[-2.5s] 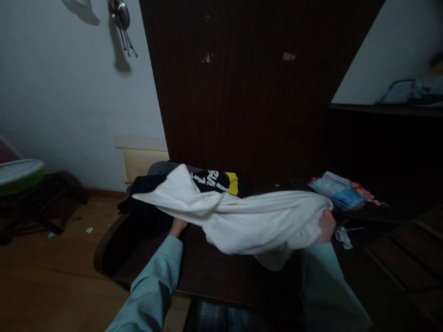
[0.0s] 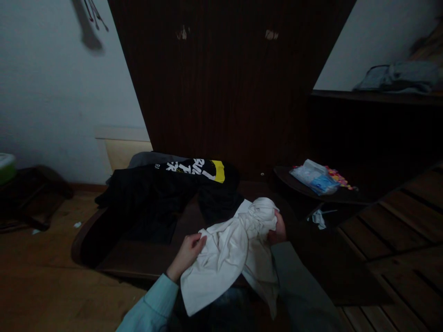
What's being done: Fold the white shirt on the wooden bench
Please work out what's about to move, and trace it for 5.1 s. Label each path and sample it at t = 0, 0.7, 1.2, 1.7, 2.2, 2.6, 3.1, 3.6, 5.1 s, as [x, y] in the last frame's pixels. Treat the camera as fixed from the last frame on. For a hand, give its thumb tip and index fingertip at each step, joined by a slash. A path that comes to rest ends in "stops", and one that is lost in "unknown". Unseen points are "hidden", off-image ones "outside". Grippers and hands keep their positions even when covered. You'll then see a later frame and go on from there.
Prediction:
white T-shirt: [232, 253] [234, 270] [232, 255] [221, 254] [220, 257] [216, 252] [216, 249] [230, 257] [244, 252]
left hand: [206, 236]/[202, 248] [214, 255]/[210, 265] [225, 219]/[227, 207] [196, 211]/[198, 209] [223, 223]/[224, 214] [210, 196]/[212, 196] [190, 201]/[191, 198] [197, 213]/[198, 205] [205, 239]/[211, 228]
right hand: [271, 212]/[268, 209] [265, 214]/[261, 219] [248, 205]/[244, 195] [249, 221]/[251, 215] [239, 209]/[241, 199] [233, 246]/[231, 235] [242, 227]/[244, 230] [257, 219]/[258, 215] [297, 193]/[298, 196]

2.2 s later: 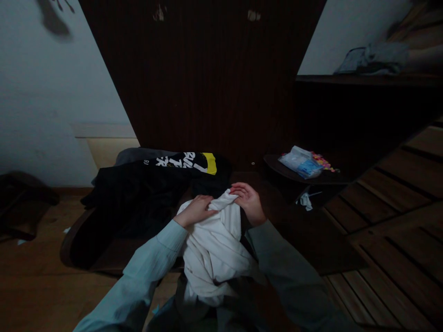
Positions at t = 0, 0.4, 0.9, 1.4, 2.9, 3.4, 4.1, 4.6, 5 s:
white T-shirt: [215, 244] [211, 240] [211, 238] [225, 243] [237, 237] [233, 241] [233, 229] [235, 223] [231, 239]
left hand: [216, 213]/[217, 204] [202, 187]/[204, 187] [182, 194]/[183, 192] [190, 206]/[191, 198] [200, 229]/[205, 218] [193, 204]/[187, 209] [184, 200]/[182, 190] [178, 193]/[175, 195] [170, 213]/[167, 210]
right hand: [231, 198]/[233, 188] [228, 233]/[225, 223] [234, 214]/[236, 217] [249, 206]/[249, 202] [283, 177]/[285, 180] [271, 204]/[270, 204] [294, 175]/[295, 175] unknown

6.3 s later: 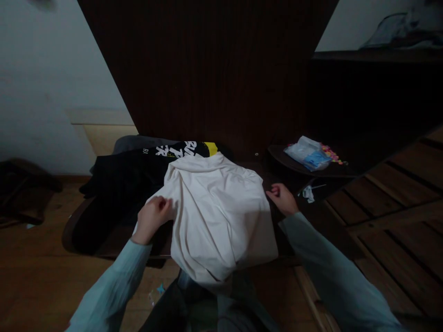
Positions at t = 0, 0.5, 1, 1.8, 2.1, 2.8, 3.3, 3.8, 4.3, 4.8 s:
white T-shirt: [218, 217] [217, 217] [217, 219] [219, 225] [217, 226] [217, 228] [216, 228] [224, 227] [226, 230] [224, 233]
left hand: [171, 201]/[168, 204] [182, 219]/[179, 223] [174, 227]/[172, 235] [143, 226]/[138, 219] [161, 229]/[157, 218] [160, 227]/[150, 212] [154, 219]/[146, 199] [174, 240]/[184, 227] [166, 247]/[169, 247] [160, 247]/[163, 238]
right hand: [267, 191]/[271, 188] [263, 220]/[266, 223] [274, 231]/[279, 230] [303, 241]/[299, 237] [284, 227]/[281, 223] [261, 216]/[258, 210] [234, 226]/[228, 217] [234, 226]/[228, 217] [205, 211]/[203, 202] [208, 199]/[210, 200]

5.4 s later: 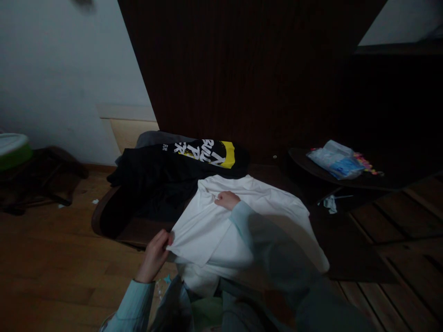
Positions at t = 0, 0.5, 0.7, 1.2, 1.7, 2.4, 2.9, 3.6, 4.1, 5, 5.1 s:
left hand: [165, 248]/[168, 249] [164, 250]/[179, 231] [163, 246]/[176, 229] [171, 234]/[173, 225] [170, 229]/[172, 219] [187, 188]/[184, 191] [186, 191]/[184, 192] [184, 191]/[183, 189] [184, 192]/[183, 190] [190, 187]/[189, 186] [190, 185]/[188, 186]
right hand: [215, 202]/[219, 204] [205, 195]/[199, 187] [200, 183]/[196, 179] [200, 191]/[205, 188] [189, 190]/[185, 178] [214, 204]/[216, 204] [245, 180]/[246, 174] [231, 175]/[228, 175] [220, 168]/[220, 170] [214, 208]/[217, 206] [216, 208]/[218, 207]

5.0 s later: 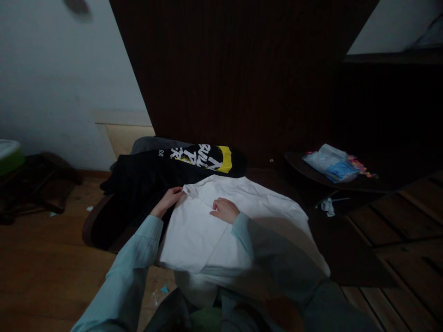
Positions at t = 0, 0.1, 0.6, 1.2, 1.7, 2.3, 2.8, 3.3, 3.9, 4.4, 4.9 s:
white T-shirt: [228, 236] [229, 236] [230, 237] [230, 237] [231, 238] [240, 235] [234, 236] [233, 237] [233, 236] [230, 238] [228, 238]
left hand: [187, 193]/[186, 191] [187, 190]/[185, 191] [185, 190]/[183, 193] [182, 185]/[184, 191] [189, 185]/[187, 189] [226, 205]/[227, 199] [224, 209]/[226, 197] [222, 208]/[225, 197] [223, 207]/[224, 197] [223, 208]/[225, 198] [254, 203]/[252, 200]
right hand: [211, 214]/[215, 212] [213, 214]/[216, 213] [218, 217]/[221, 217] [218, 216]/[221, 218] [221, 216]/[222, 216] [310, 214]/[311, 212] [292, 205]/[294, 209] [314, 190]/[322, 190] [308, 242]/[311, 251] [288, 250]/[283, 233] [291, 252]/[285, 244]

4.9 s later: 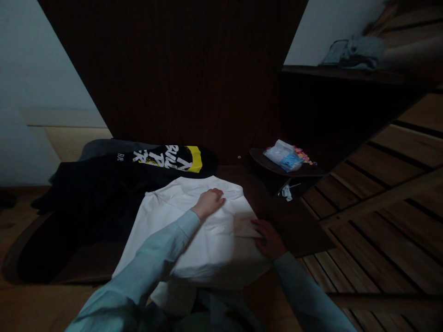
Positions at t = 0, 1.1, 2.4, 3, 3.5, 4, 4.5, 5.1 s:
left hand: [224, 199]/[223, 196] [235, 186]/[234, 188] [243, 184]/[238, 190] [239, 189]/[240, 189] [235, 203]/[238, 196] [235, 204]/[237, 196] [226, 208]/[231, 202] [167, 208]/[166, 196]
right hand: [259, 238]/[253, 232] [272, 242]/[265, 237] [273, 239]/[266, 231] [264, 238]/[261, 230] [251, 248]/[249, 243] [250, 228]/[249, 216] [250, 231]/[249, 218] [230, 201]/[234, 189]

